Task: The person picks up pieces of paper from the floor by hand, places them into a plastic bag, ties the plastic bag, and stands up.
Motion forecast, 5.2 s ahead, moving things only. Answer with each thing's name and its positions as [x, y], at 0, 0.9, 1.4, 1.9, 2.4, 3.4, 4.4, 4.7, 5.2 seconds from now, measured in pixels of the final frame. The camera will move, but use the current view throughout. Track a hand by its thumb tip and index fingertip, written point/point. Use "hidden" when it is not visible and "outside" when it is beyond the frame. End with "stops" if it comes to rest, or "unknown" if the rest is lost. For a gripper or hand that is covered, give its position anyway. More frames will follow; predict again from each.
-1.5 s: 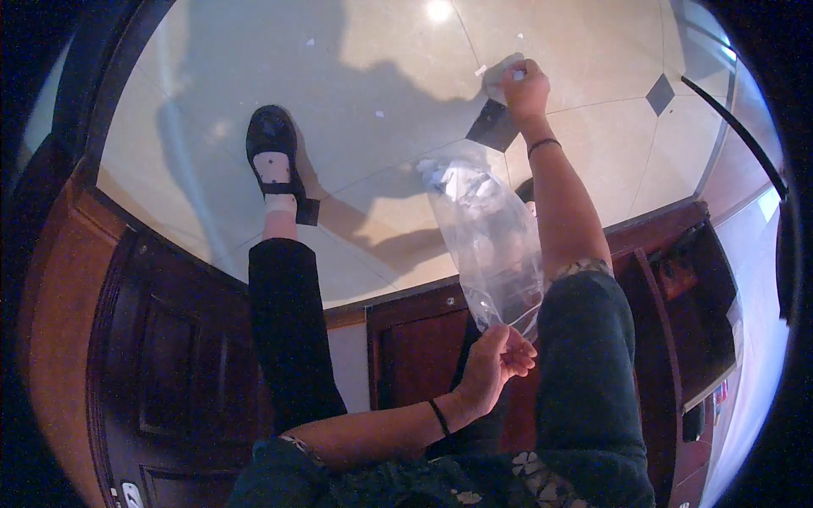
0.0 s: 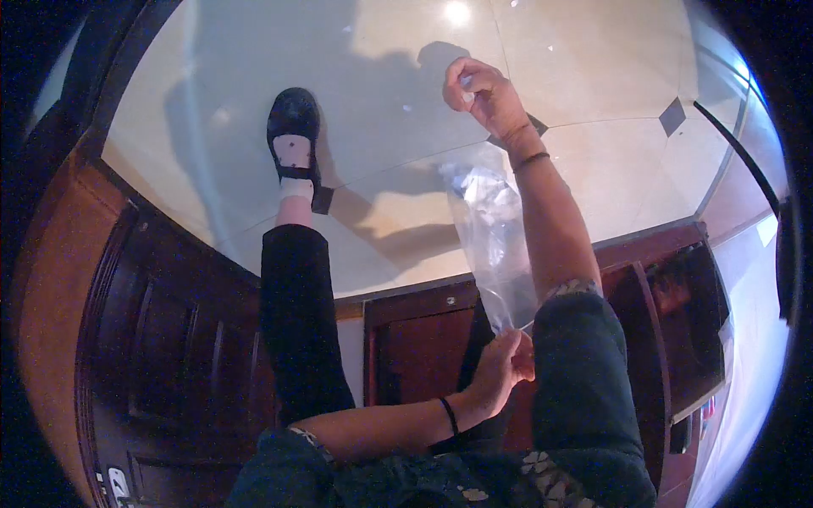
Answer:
clear plastic bag with paper scraps: [493, 235] [482, 246] [528, 239] [531, 243] [517, 249] [643, 495] outside hidden hidden
left hand: [516, 329]/[529, 342] [509, 324]/[525, 325] [524, 315]/[541, 327] [511, 307]/[527, 322] [482, 297]/[488, 310] outside unknown
right hand: [474, 83]/[464, 79] [416, 108]/[419, 108] [615, 241]/[626, 243] [558, 308]/[565, 290] [531, 393]/[537, 382] [600, 485]/[604, 477] outside unknown

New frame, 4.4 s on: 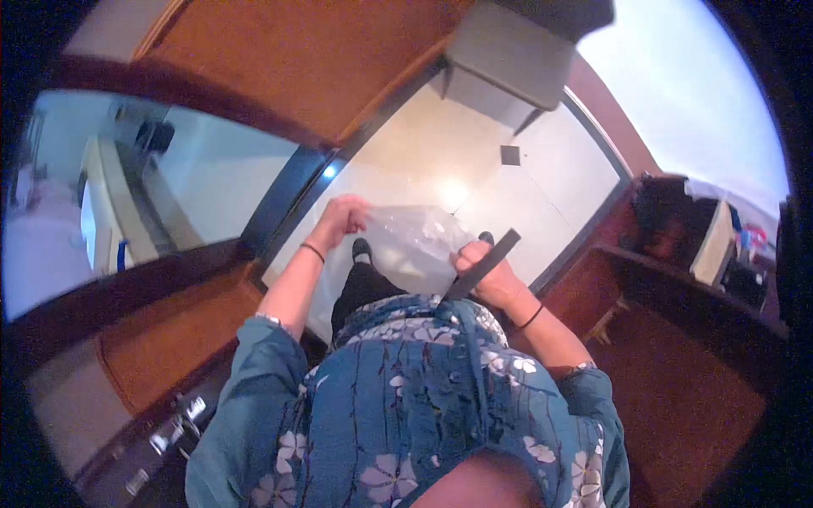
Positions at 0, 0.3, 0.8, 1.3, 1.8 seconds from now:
clear plastic bag with paper scraps: [413, 241] [377, 225] [343, 247] [390, 252] [400, 235]
left hand: [362, 206]/[369, 208] [321, 205]/[329, 202] [303, 254]/[307, 248] [390, 256]/[388, 253] [392, 238]/[391, 237]
right hand: [466, 274]/[466, 268] [444, 239]/[446, 235] [401, 233]/[396, 231] [408, 245]/[406, 245] [445, 231]/[439, 219]

